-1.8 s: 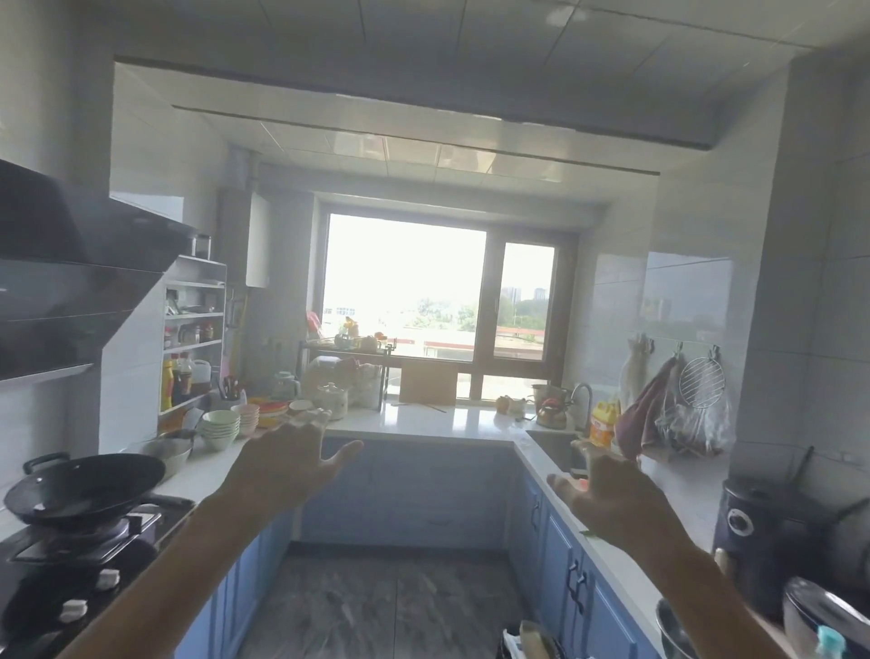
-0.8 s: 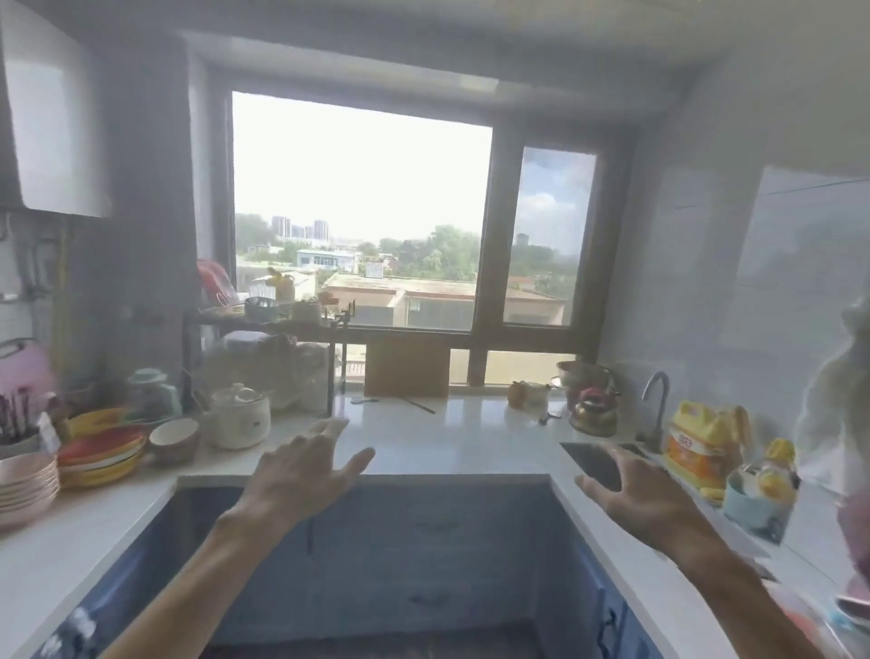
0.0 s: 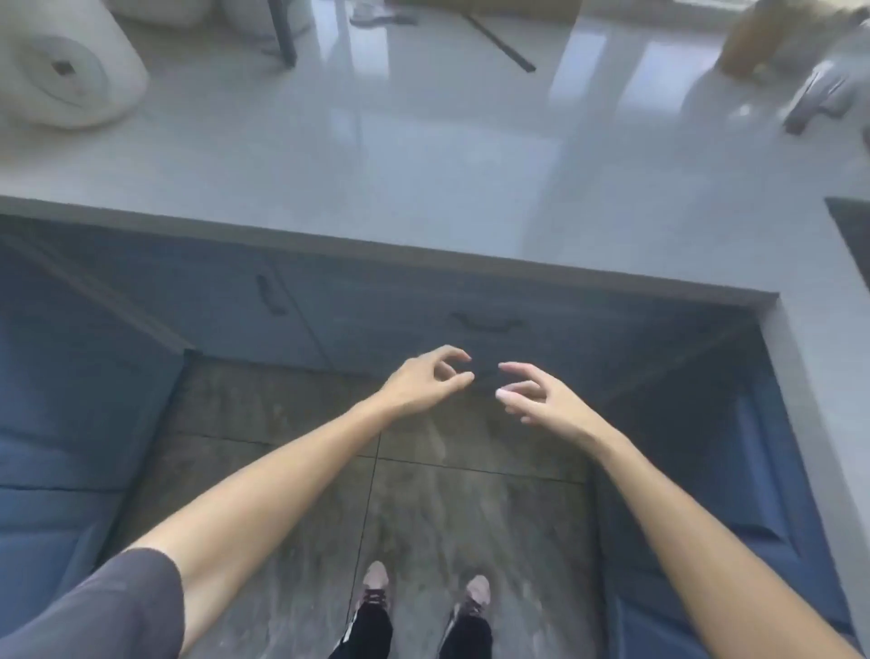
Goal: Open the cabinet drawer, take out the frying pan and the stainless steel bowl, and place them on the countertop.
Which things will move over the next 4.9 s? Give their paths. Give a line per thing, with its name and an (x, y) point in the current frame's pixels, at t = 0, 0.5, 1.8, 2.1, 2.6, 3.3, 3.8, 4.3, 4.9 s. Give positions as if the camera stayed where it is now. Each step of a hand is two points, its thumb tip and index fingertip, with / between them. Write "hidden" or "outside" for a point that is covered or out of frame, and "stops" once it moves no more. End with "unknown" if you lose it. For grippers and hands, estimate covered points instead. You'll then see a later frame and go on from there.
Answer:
blue drawer with wire rack: (487, 323) (488, 325) (485, 456) (481, 495) (472, 512) stops
left hand: (477, 378)/(476, 366) (487, 339)/(484, 337) (467, 488)/(474, 483) (467, 527)/(473, 521) (470, 649)/(477, 629) (353, 335)/(362, 327) (332, 342)/(345, 335) (328, 342)/(340, 329) (319, 326)/(331, 313)
right hand: (496, 392)/(494, 370) (498, 332)/(494, 329) (491, 494)/(486, 490) (486, 527)/(485, 528) (487, 606)/(487, 564) (425, 416)/(428, 405) (422, 436)/(421, 415) (423, 445)/(429, 423) (440, 430)/(440, 404)

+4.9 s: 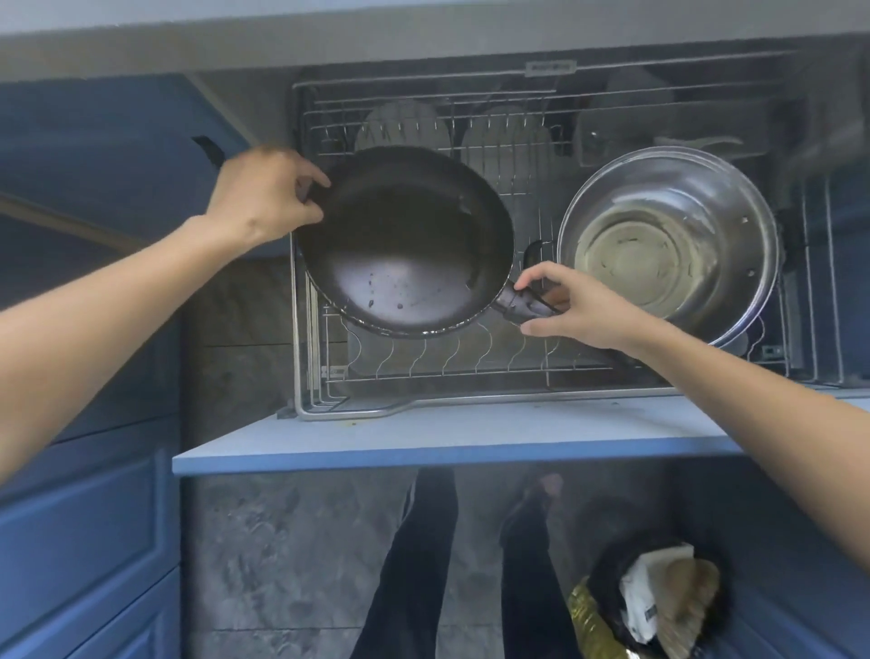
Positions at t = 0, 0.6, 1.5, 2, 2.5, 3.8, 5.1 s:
black frying pan: (405, 240) (368, 53) outside outside stops
two-handled stainless steel bowl: (669, 251) (669, 251) (669, 251) (669, 251) (652, 260) outside outside
left hand: (316, 207)/(328, 183) outside outside (538, 299)/(552, 279) (546, 283)/(561, 272) outside outside
right hand: (524, 331)/(519, 295) outside outside (802, 281)/(790, 246) (783, 264)/(770, 243) outside outside

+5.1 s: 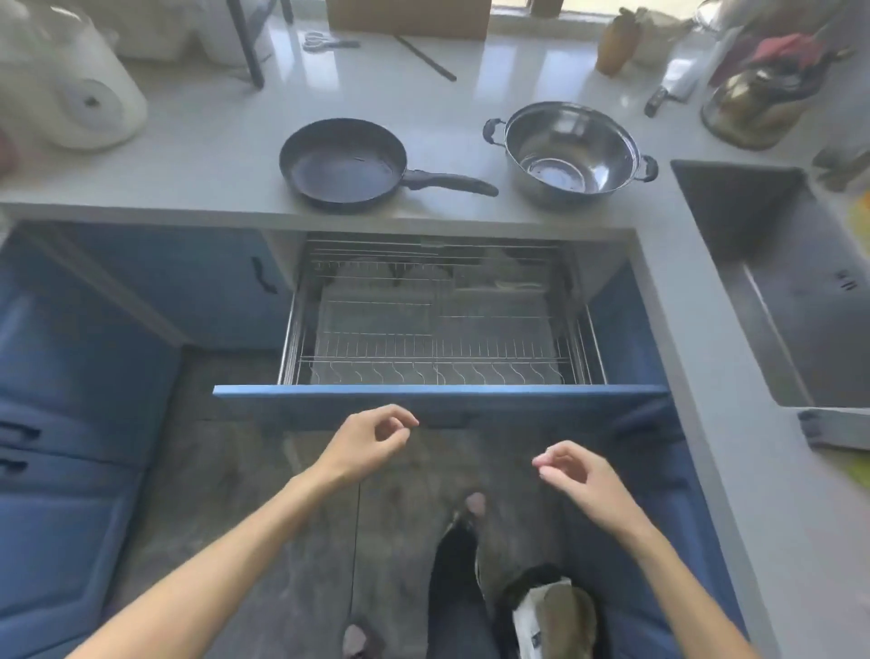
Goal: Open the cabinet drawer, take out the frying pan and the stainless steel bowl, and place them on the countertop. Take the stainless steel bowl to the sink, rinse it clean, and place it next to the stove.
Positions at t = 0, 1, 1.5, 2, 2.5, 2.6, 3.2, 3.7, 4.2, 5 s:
blue drawer with wire rack: (442, 401) (436, 383) (439, 317) (436, 270) (438, 257) (438, 257) (438, 257) (438, 257) hidden hidden
two-handled stainless steel bowl: (570, 154) (570, 154) (570, 154) (570, 154) (570, 154) (570, 154) (570, 154) (550, 173) (602, 167) (732, 291)
left hand: (404, 437)/(418, 433) (434, 407)/(437, 405) (436, 337)/(433, 340) (434, 284)/(432, 288) (445, 276)/(437, 273) (449, 267)/(445, 260) (489, 95)/(505, 73) (495, 130)/(502, 124) (553, 107)/(554, 105) (727, 212)/(734, 215)
right hand: (543, 478)/(544, 476) (448, 404)/(444, 402) (444, 342)/(443, 340) (441, 287)/(443, 285) (443, 280)/(443, 277) (450, 270)/(448, 265) (569, 133)/(571, 116) (652, 165)/(648, 159) (727, 179)/(729, 164) (778, 329)/(789, 318)

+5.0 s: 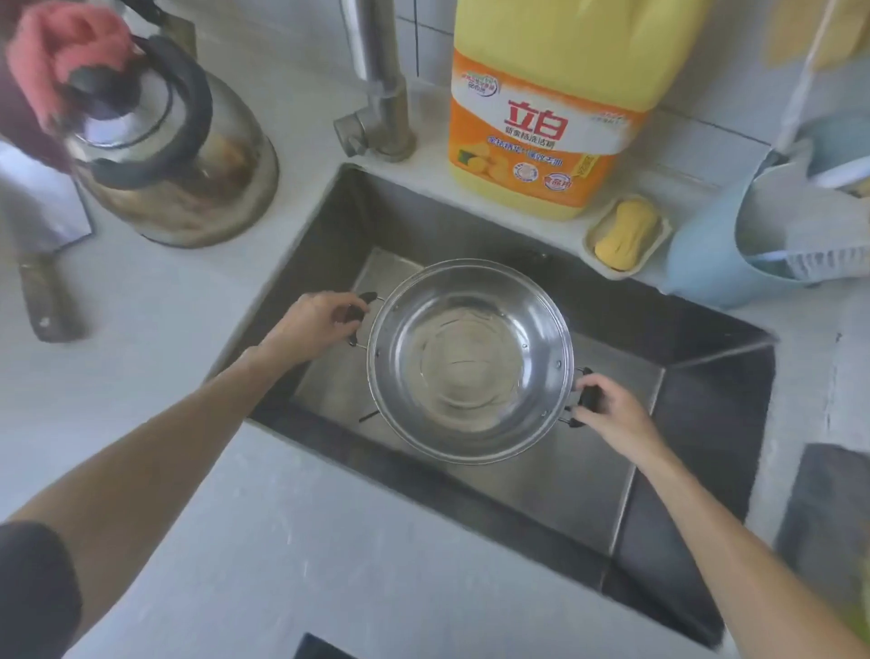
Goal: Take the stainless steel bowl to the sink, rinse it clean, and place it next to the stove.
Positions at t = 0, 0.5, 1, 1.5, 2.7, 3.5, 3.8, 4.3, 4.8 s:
two-handled stainless steel bowl: (470, 360) (456, 376) (461, 376) (464, 378) (454, 384) (454, 343) (444, 375) (474, 345) (458, 391)
left hand: (357, 327)/(366, 317) (353, 341)/(363, 331) (364, 156)/(345, 138) (354, 146)/(354, 141) (337, 317)/(349, 319) (317, 312)/(334, 290) (305, 303)/(328, 297) (334, 350)/(350, 344) (328, 332)/(346, 333)
right hand: (573, 415)/(569, 395) (547, 413)/(542, 394) (543, 417)/(540, 386) (540, 420)/(541, 398) (540, 418)/(525, 399) (546, 384)/(548, 376) (533, 396)/(525, 390) (580, 355)/(580, 348) (557, 405)/(545, 393)

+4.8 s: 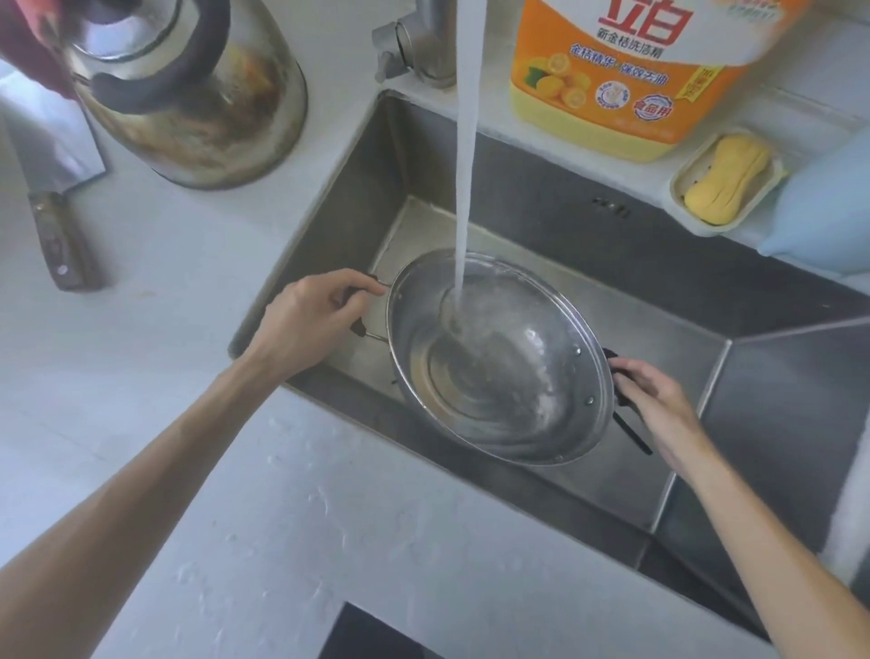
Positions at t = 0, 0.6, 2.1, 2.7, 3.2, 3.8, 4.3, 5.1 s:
two-handled stainless steel bowl: (499, 357) (529, 306) (487, 356) (530, 310) (527, 266) (525, 292) (480, 307) (496, 292)
left hand: (368, 289)/(387, 290) (379, 303)/(389, 300) (366, 287)/(370, 272) (393, 323)/(376, 307) (390, 281)/(369, 269) (380, 284)/(396, 263) (338, 214)/(367, 218) (351, 311)/(373, 300)
right hand: (614, 378)/(602, 365) (662, 351)/(661, 334) (603, 392)/(592, 377) (676, 332)/(702, 272) (654, 326)/(684, 314) (659, 336)/(688, 334) (577, 380)/(568, 357) (629, 311)/(639, 272)

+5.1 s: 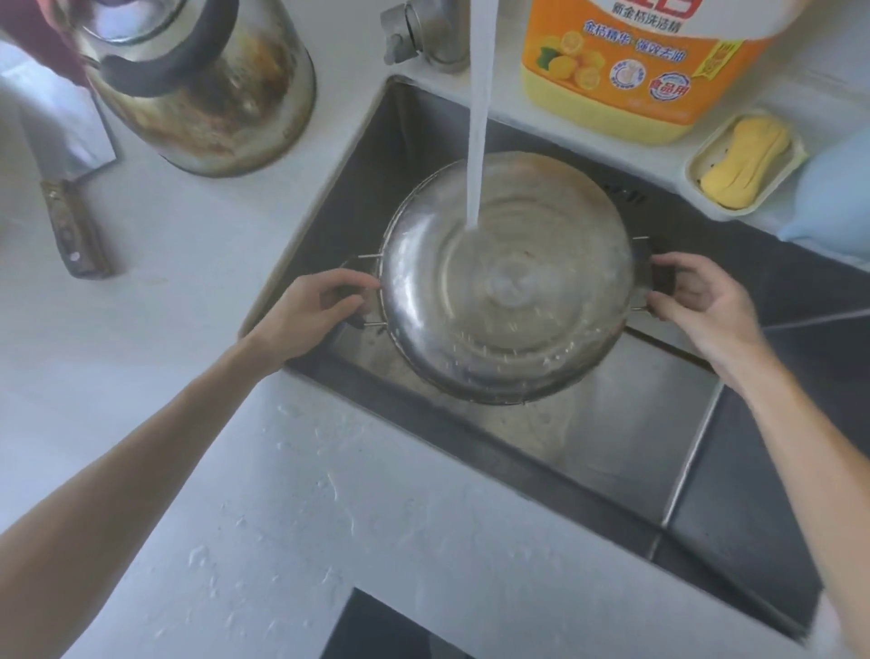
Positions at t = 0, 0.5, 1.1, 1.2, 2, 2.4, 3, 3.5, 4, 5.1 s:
two-handled stainless steel bowl: (507, 279) (495, 311) (529, 254) (523, 257) (519, 294) (513, 272) (507, 310) (508, 249) (523, 324) (518, 347)
left hand: (360, 298)/(382, 287) (360, 221)/(372, 191) (376, 289)/(386, 282) (372, 279)/(389, 268) (384, 320)/(379, 312) (361, 275)/(377, 259) (375, 286)/(378, 290) (363, 276)/(332, 272) (385, 287)/(392, 279) (411, 88)/(394, 55)
right hand: (643, 298)/(654, 258) (588, 360)/(585, 351) (675, 283)/(688, 264) (660, 300)/(675, 290) (662, 278)/(658, 255) (641, 318)/(656, 314) (633, 313)/(633, 305) (648, 281)/(692, 287) (639, 354)/(636, 339) (628, 384)/(629, 351)

